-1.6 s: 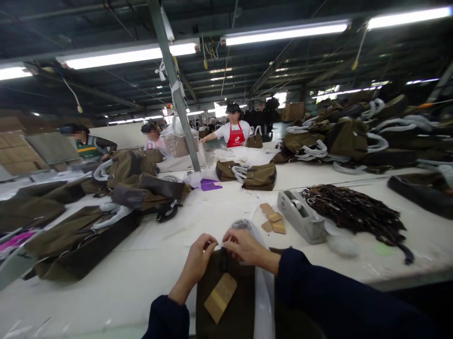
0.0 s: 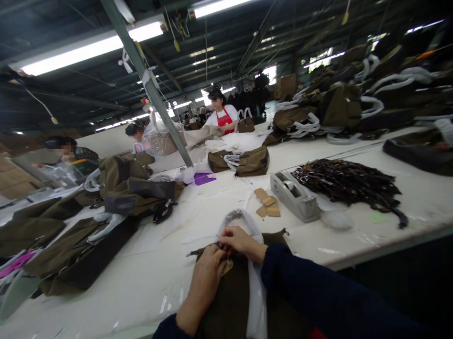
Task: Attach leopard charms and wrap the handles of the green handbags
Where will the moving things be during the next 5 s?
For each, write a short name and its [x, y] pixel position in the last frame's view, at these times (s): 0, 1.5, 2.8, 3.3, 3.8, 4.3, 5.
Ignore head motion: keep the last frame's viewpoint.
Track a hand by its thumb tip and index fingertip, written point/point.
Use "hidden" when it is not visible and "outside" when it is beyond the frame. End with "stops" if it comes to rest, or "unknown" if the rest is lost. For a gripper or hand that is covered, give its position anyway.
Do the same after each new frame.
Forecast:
brown cardboard hang tag: [226, 266] hidden [218, 263] [218, 265] stops
left hand: [224, 261]/[230, 263] [228, 261]/[232, 263] [216, 245]/[216, 246] [220, 247]/[220, 249] stops
right hand: [220, 242]/[222, 243] [222, 241]/[223, 242] [220, 245]/[221, 247] [224, 249]/[224, 250] [225, 250]/[225, 250] [224, 250]/[224, 250] [223, 248]/[223, 250]

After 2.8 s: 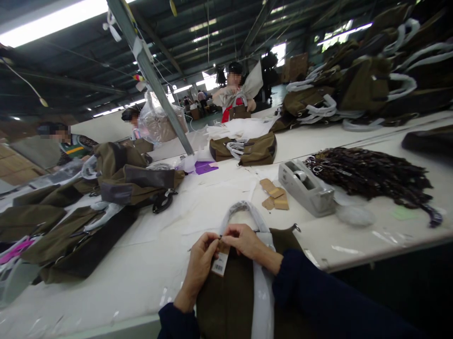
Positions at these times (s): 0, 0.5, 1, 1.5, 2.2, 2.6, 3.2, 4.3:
olive green handbag with wrapped handles: [239, 290] [240, 292] [242, 292] [242, 290] [239, 294] [242, 288] [249, 282] [253, 269]
left hand: [219, 240]/[219, 240] [223, 242]/[223, 243] [223, 243]/[224, 244] [224, 242]/[225, 244] [225, 243]/[225, 243] [226, 243]/[226, 245] [202, 231]/[205, 229] [234, 214]/[229, 212]
right hand: [224, 240]/[224, 242] [228, 244]/[227, 245] [229, 246]/[229, 245] [228, 245]/[228, 245] [226, 243]/[227, 245] [227, 244]/[228, 245] [274, 225]/[270, 220] [281, 234]/[278, 231]

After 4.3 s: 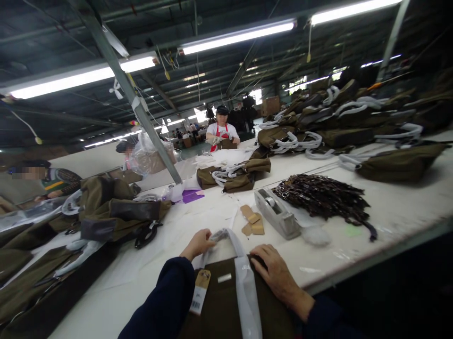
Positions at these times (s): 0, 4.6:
olive green handbag with wrapped handles: [230, 301] outside
left hand: [215, 244]/[210, 241] outside
right hand: [254, 260]/[251, 257] outside

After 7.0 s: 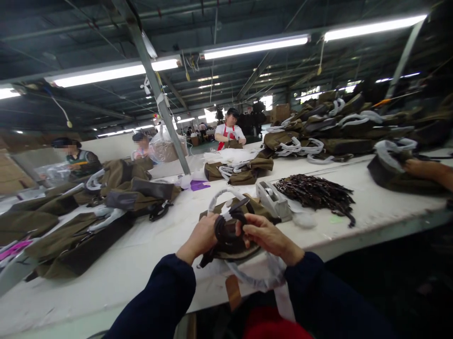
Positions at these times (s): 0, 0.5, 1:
olive green handbag with wrapped handles: [234, 239] [246, 235] [249, 239]
coiled black shoulder strap: [231, 226] [200, 312] [192, 312]
left hand: [222, 229]/[226, 229] [236, 222]/[230, 229] [239, 234]/[237, 238]
right hand: [244, 233]/[238, 232] outside/[202, 328] outside/[195, 335]

